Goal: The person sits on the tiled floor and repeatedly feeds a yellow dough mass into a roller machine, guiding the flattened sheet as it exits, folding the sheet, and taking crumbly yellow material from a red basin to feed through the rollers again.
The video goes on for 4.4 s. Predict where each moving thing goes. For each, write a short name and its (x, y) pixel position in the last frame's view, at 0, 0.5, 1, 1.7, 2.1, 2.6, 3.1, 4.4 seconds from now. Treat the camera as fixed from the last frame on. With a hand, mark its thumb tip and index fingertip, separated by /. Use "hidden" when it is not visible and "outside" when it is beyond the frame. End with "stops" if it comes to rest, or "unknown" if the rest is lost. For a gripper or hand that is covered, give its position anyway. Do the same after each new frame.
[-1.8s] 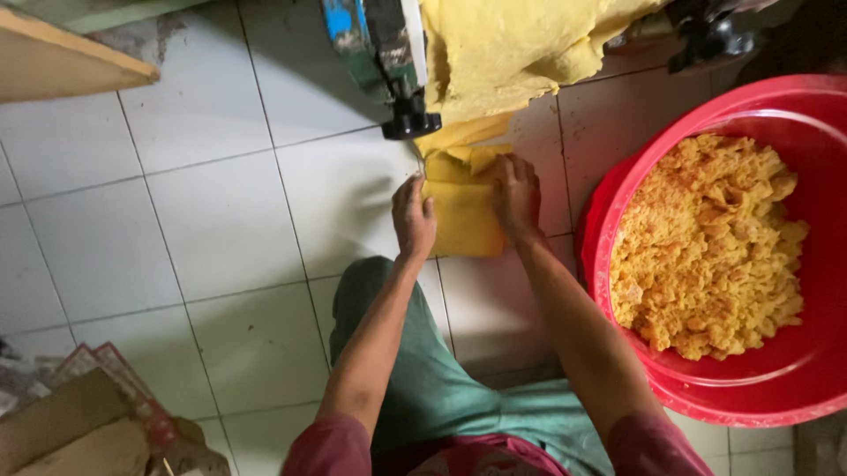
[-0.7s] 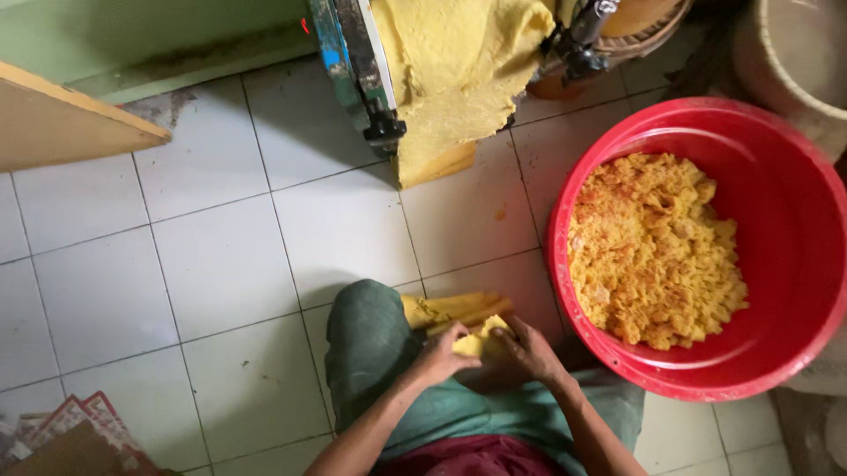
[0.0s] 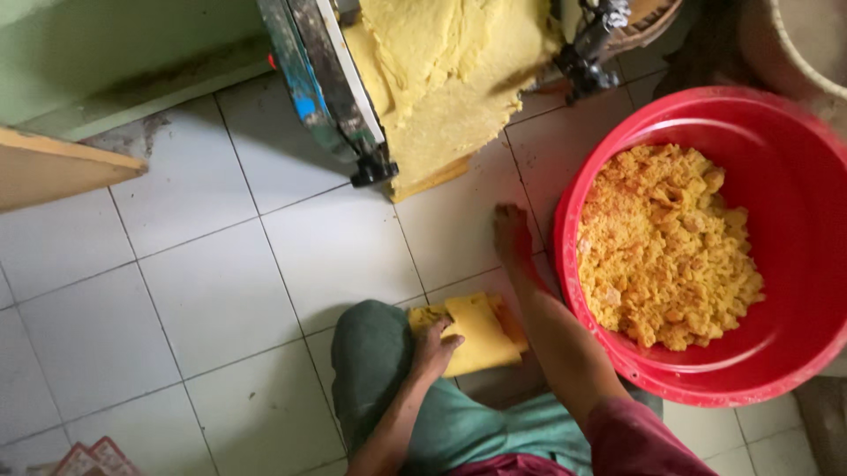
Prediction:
folded yellow dough piece: (470, 335) (482, 333) (512, 333) (449, 41) hidden hidden hidden hidden
long yellow dough sheet: (443, 86) (443, 86) (443, 86) (443, 86) (450, 109) (446, 108) (438, 75) (459, 96)
left hand: (462, 339)/(452, 321) (476, 336)/(467, 316) (524, 338)/(525, 320) (437, 42)/(443, 10) outside outside (288, 142)/(267, 122) (382, 179)/(414, 173)
right hand: (496, 220)/(494, 200) (529, 264)/(534, 255) outside (497, 33)/outside outside outside unknown

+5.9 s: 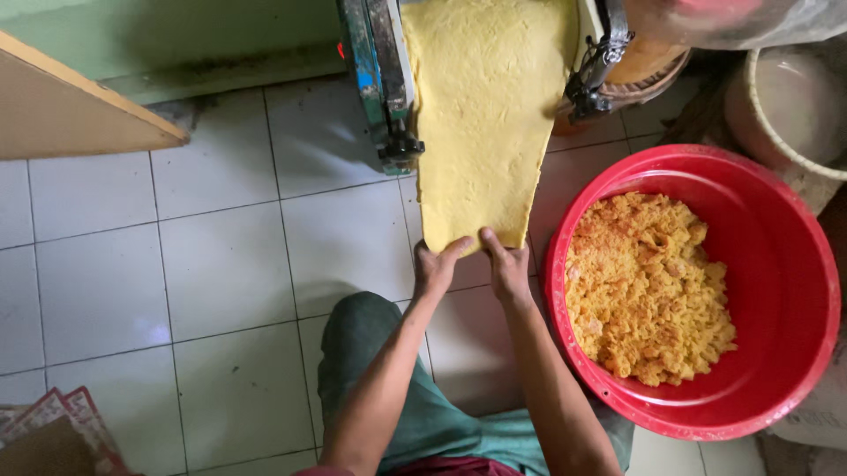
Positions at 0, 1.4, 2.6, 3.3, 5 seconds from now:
long yellow dough sheet: (486, 122) (489, 110) (488, 97) (493, 90) (464, 162)
left hand: (469, 239)/(460, 227) (473, 213)/(467, 201) (479, 178)/(468, 165) (463, 167)/(443, 142) (470, 338)/(465, 322)
right hand: (486, 231)/(489, 220) (493, 205)/(490, 197) (503, 168)/(499, 167) (523, 152)/(534, 159) (589, 187)/(575, 169)

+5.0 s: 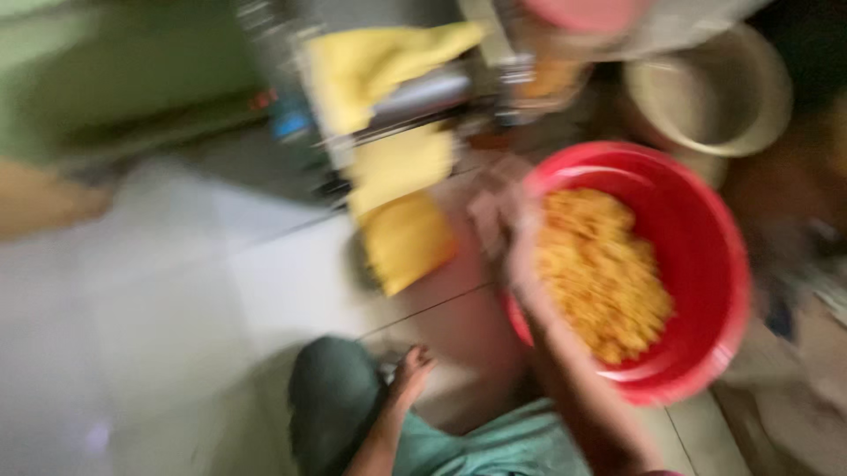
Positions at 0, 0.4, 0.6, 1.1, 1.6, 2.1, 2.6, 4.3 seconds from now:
long yellow dough sheet: (397, 165) (397, 165) (397, 165) (397, 165) (397, 165) (409, 202) (406, 205) (402, 160)
red plastic basin: (633, 271) (624, 275) (629, 276) (631, 267) (620, 256) stops
left hand: (441, 356)/(433, 341) (462, 346)/(456, 333) (469, 343)/(463, 333) (435, 334)/(428, 322) (375, 209)/(355, 201) (382, 201)/(345, 199) (387, 221)/(385, 213) unknown
right hand: (517, 193)/(502, 178) (500, 322)/(516, 314) (494, 319)/(515, 313) (501, 310)/(519, 299) (463, 221)/(470, 208) (438, 174)/(455, 154) (436, 209)/(439, 203) (570, 218)/(590, 174)

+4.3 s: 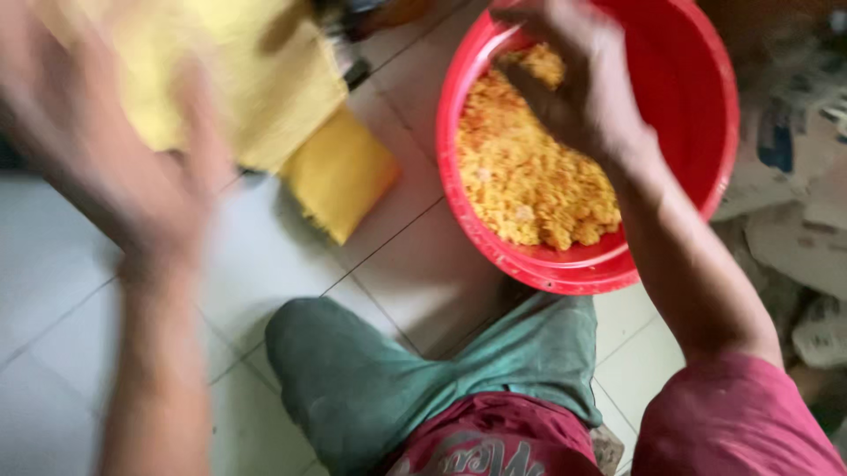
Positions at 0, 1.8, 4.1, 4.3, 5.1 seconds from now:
handful of crumbly yellow dough: hidden (545, 157) outside outside outside
right hand: (502, 109)/(515, 38) (543, 193)/(544, 131) unknown

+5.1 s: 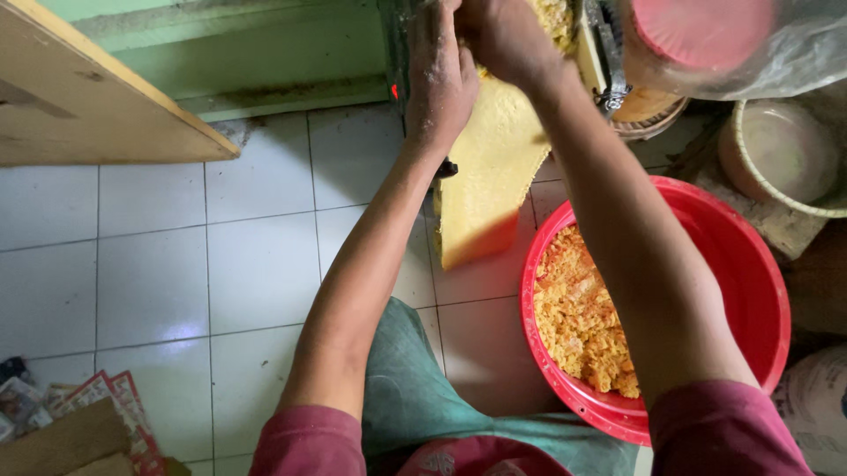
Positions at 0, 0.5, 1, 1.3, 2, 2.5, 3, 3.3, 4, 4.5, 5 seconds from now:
long yellow dough sheet: (487, 165) (487, 165) (487, 165) (487, 165) (487, 165) (487, 165) (499, 162) (536, 175) (496, 174) (492, 190) (492, 190)
handful of crumbly yellow dough: (543, 26) (502, 40) (509, 22) (509, 33) (505, 35) (502, 36) (502, 36) (502, 36) (502, 36) outside outside
left hand: (456, 48)/outside (471, 56)/(478, 24) (488, 63)/(489, 11) (488, 67)/(493, 44) unknown
right hand: (454, 32)/(450, 22) (525, 51)/(517, 48) (521, 53)/(509, 53) (545, 39)/(528, 26) unknown

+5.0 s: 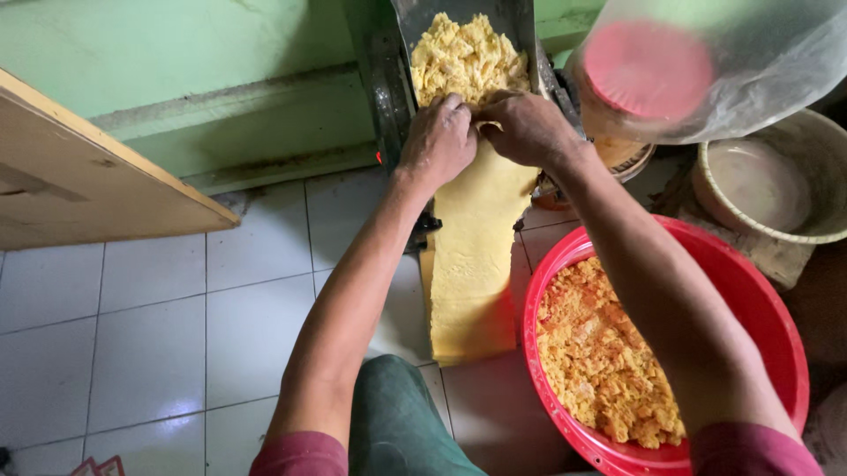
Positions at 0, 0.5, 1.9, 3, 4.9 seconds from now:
handful of crumbly yellow dough: (467, 59) (469, 62) (458, 73) (473, 75) (479, 99)
left hand: (469, 133)/(465, 121) (460, 121)/(457, 84) (453, 124)/(445, 98) (447, 123)/(453, 97) (452, 50)/(460, 31)
right hand: (484, 125)/(478, 121) (490, 116)/(491, 115) (478, 90)/(465, 59) (481, 119)/(486, 121) unknown

